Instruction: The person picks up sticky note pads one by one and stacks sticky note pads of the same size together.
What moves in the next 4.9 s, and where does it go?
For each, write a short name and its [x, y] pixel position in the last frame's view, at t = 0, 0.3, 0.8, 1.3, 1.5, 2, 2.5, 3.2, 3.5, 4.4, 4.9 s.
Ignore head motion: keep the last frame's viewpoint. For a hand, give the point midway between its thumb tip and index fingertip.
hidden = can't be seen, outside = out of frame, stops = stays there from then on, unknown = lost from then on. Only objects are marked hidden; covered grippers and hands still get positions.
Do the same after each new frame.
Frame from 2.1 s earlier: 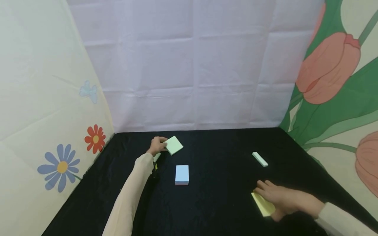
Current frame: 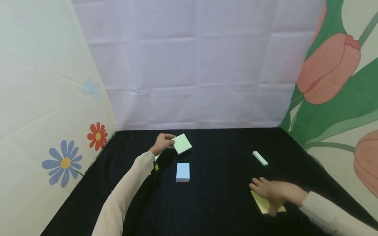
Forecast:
light green square sticky note pad: [181, 144] [184, 144] [188, 148] [192, 150] [195, 151] [200, 153] [203, 159] [207, 166] [207, 169] stops
left hand: [183, 140] [185, 140] [190, 143] [194, 145] [197, 146] [202, 148] [205, 153] [210, 160] [210, 162] stops

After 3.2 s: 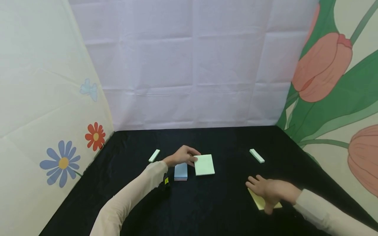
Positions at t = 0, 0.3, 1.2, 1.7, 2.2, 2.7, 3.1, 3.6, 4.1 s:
left hand: [207, 158] [208, 160] [208, 160] [208, 163] [209, 164] [210, 167] [208, 169] stops

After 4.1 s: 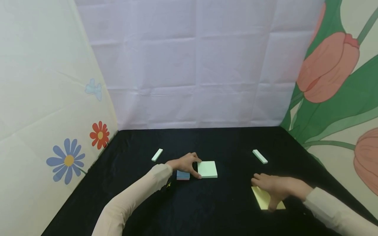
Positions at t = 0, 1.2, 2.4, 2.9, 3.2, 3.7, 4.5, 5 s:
yellow square sticky note pad: [268, 197] [252, 191] [244, 188] [238, 184] [232, 178] [223, 179] [211, 172] [208, 170]
right hand: [270, 198] [255, 192] [243, 192] [239, 183] [234, 181] [225, 180] [213, 174] [211, 173]

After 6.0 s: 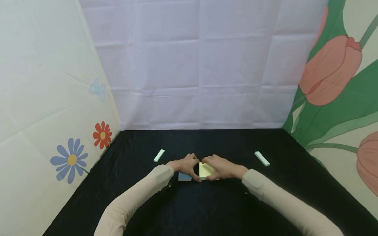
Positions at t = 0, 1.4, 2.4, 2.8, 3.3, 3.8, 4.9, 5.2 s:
left hand: [209, 171] [209, 172] [209, 172] [209, 171] [209, 168] [208, 160] [190, 154] [188, 154]
right hand: [211, 171] [210, 172] [215, 166] [220, 165] [223, 165] [224, 163] [232, 158] [234, 158]

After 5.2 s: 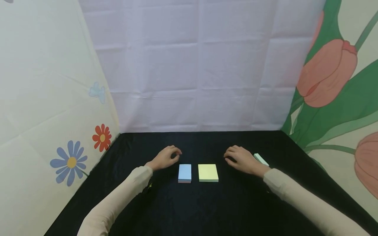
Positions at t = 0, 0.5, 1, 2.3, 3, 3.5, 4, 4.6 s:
left hand: [188, 156] [184, 156] [181, 155] [169, 159] [171, 161] [168, 158] stops
right hand: [233, 159] [236, 158] [239, 159] [252, 163] [265, 163] stops

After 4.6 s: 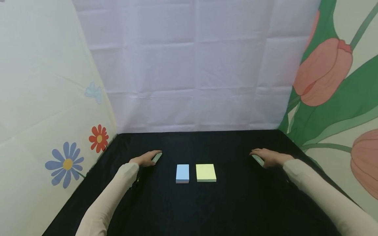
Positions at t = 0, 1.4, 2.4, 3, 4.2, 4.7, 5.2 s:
narrow light green sticky note pad: [258, 159] [258, 160] [259, 161] [261, 161] [257, 161] [256, 162] [252, 164]
right hand: [266, 161] [265, 162] [266, 163] [267, 166] [262, 166] [259, 167] [256, 168]

